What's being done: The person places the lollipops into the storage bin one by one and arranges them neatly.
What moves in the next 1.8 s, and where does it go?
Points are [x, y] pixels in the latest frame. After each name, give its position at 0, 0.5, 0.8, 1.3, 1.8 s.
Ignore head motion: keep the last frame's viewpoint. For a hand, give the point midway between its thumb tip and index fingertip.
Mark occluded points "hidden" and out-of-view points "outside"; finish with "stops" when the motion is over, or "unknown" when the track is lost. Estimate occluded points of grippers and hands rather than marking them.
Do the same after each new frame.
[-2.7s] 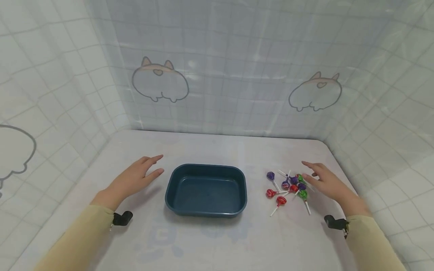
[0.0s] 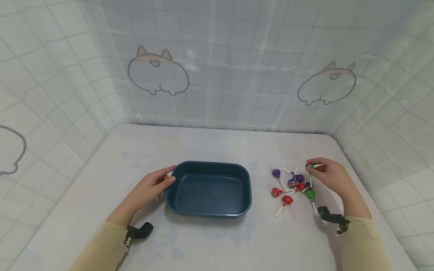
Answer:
green lollipop: [309, 167] [304, 166] [298, 166] [275, 166] [245, 165]
right hand: [303, 167] [298, 165] [292, 165] [269, 165] [241, 165]

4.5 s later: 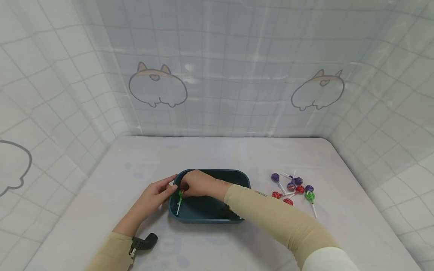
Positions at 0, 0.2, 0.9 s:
right hand: [174, 196] [174, 196] [185, 181]

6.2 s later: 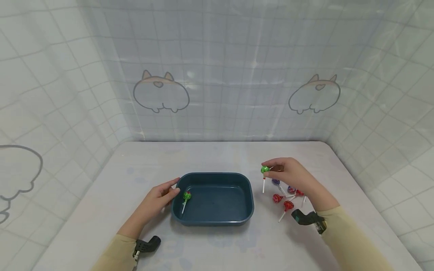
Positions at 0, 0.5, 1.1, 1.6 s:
green lollipop: [264, 171] [241, 167] [217, 171] [200, 181]
right hand: [258, 172] [235, 169] [209, 174] [192, 183]

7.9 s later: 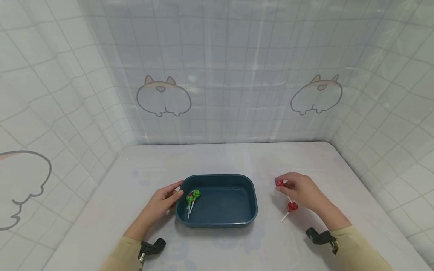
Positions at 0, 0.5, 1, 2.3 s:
red lollipop: [280, 184] [274, 179] [262, 174] [206, 182]
right hand: [272, 187] [267, 182] [254, 176] [198, 185]

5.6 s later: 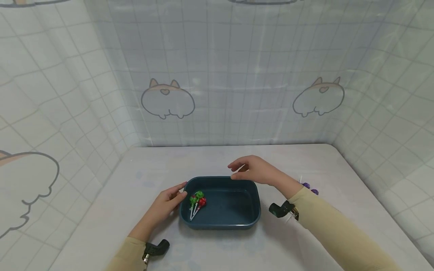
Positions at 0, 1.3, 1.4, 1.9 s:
right hand: [224, 174] [281, 184] [283, 185] [290, 197]

